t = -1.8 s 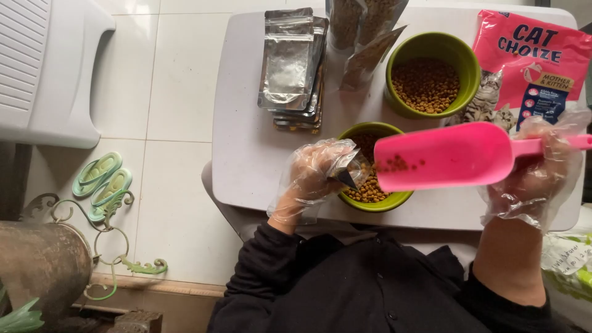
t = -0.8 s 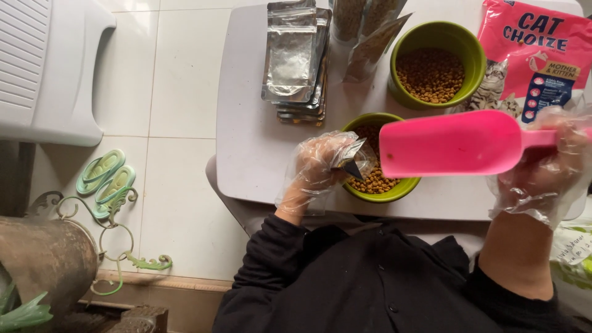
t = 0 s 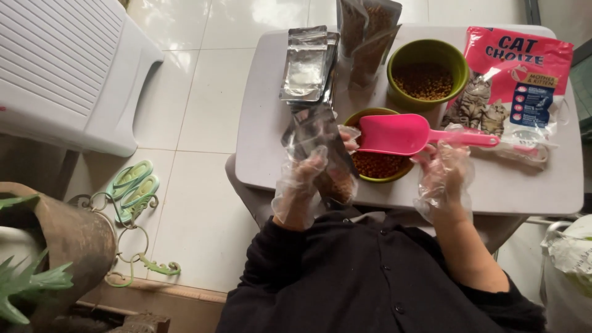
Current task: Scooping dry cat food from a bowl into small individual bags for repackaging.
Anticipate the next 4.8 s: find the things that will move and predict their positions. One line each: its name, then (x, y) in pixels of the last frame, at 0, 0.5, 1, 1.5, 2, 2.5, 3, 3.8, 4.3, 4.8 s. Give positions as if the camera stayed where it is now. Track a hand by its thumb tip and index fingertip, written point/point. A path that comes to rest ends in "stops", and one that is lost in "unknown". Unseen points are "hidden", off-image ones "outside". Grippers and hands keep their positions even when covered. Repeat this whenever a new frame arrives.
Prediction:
clear-front foil zip pouch: (324, 155) (352, 172) (381, 159) (394, 146) (383, 152) (380, 149) (381, 145) (370, 141) (378, 137) (384, 141)
left hand: (326, 151)/(341, 132) (323, 170)/(368, 150) (369, 179)/(382, 153) (377, 199)/(370, 171) (366, 176)/(369, 170) (374, 183)/(369, 162) (364, 172)/(361, 163) (380, 195)/(362, 163) (374, 215)/(357, 186) (350, 214)/(338, 189)
right hand: (438, 142)/(446, 144) (414, 190)/(388, 178) (412, 183)/(403, 199) (411, 181)/(404, 178) (388, 190)/(387, 184) (395, 195)/(433, 154) (385, 195)/(396, 170) (365, 213)/(391, 164) (375, 205)/(392, 164) (390, 196)/(420, 160)

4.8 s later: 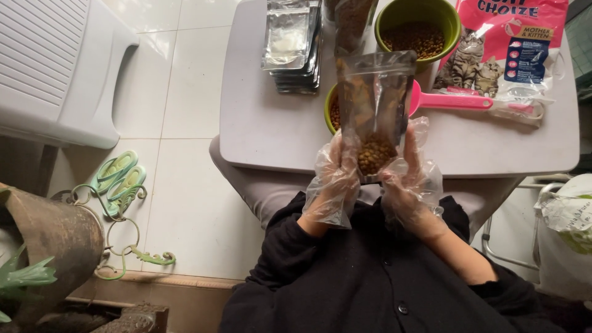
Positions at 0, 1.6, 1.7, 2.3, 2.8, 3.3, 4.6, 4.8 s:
clear-front foil zip pouch: (375, 115) (365, 121) (363, 122) (365, 121) (380, 124) (378, 122) (373, 84) (358, 74)
left hand: (342, 195)/(329, 170) (354, 138)/(384, 145) (368, 148)/(364, 141) (380, 157)/(354, 129) (392, 156)/(378, 141) (398, 160)/(375, 133) (375, 126)/(375, 104) (353, 125)/(361, 101)
right hand: (383, 172)/(413, 131) (384, 178)/(415, 136) (385, 179)/(416, 138) (385, 173)/(412, 132) (390, 158)/(408, 129) (390, 162)/(415, 128) (386, 126)/(423, 73) (395, 124)/(440, 73)

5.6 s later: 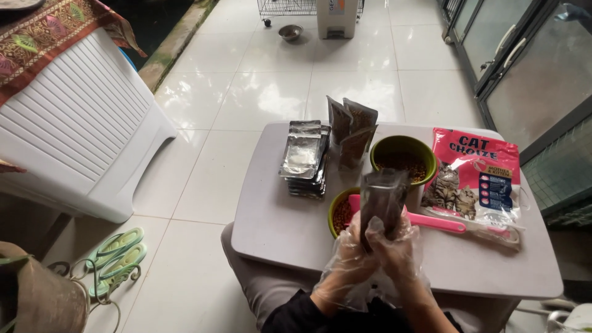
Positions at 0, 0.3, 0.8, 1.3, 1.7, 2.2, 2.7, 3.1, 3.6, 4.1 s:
clear-front foil zip pouch: (382, 205) (385, 201) (379, 214) (314, 242) (318, 197) (364, 146) (389, 149) (314, 133) (308, 167) (339, 213)
left hand: (384, 232)/(374, 208) (385, 245)/(361, 210) (380, 270)/(352, 212) (328, 265)/(318, 209) (346, 206)/(310, 172) (383, 155)/(339, 120) (394, 150)/(377, 120) (310, 107)/(286, 103) (326, 182)/(315, 143) (344, 228)/(342, 189)
right hand: (374, 220)/(389, 207) (359, 234)/(403, 194) (366, 245)/(384, 197) (329, 278)/(319, 226) (336, 247)/(350, 216) (324, 259)/(324, 239) (309, 285)/(283, 251) (310, 290)/(293, 270) (380, 233)/(376, 232) (459, 226)/(464, 213)

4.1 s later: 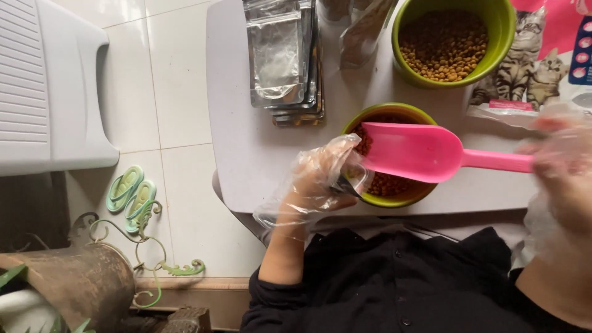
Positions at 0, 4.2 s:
pink plastic scoop: (448, 155) (502, 147)
left hand: (361, 190)/(352, 140) (348, 183)/(356, 144)
right hand: (544, 158)/(550, 122) outside

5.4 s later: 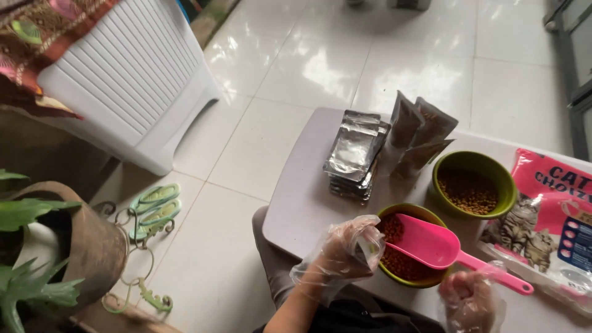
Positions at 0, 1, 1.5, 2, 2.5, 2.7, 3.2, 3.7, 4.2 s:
clear-front foil zip pouch: (366, 244) (393, 308) (435, 275) (422, 262) (419, 253) (424, 258) (451, 273) (445, 266) (442, 261)
left hand: (375, 256)/(378, 219) outside/(435, 299) (420, 316)/(434, 291) (411, 277)/(415, 278) (400, 261)/(402, 261) (414, 274)/(419, 274) (423, 291)/(408, 303) (410, 280)/(405, 287) (409, 274)/(399, 286)
right hand: (477, 271)/(471, 294) (409, 294)/(404, 273) (453, 284)/(445, 285) (445, 284)/(441, 281) (442, 273)/(436, 275) (430, 276)/(431, 267) (472, 283)/(449, 290) (465, 284)/(443, 296) (463, 279)/(442, 290)

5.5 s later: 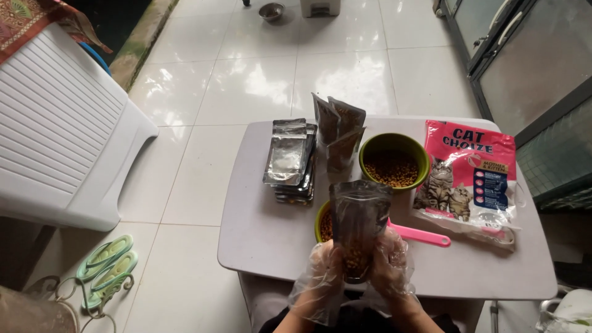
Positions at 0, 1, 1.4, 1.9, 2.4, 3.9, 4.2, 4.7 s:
clear-front foil zip pouch: (359, 228) (360, 244) (369, 250) (355, 240) (357, 227) (329, 242) (331, 248) (340, 246)
left hand: (341, 247)/(344, 267) (344, 263)/(338, 282) (360, 275)/(352, 302) (349, 270)/(347, 282) (362, 268)/(354, 255) (362, 273)/(354, 254) (367, 290)/(359, 252) (372, 289)/(359, 254)
right hand: (375, 244)/(381, 231) (383, 255)/(383, 246) (379, 253)/(377, 251) (375, 262)/(376, 269) (370, 255)/(383, 275) (349, 263)/(358, 231) (338, 289)/(364, 230) (337, 294)/(348, 253)

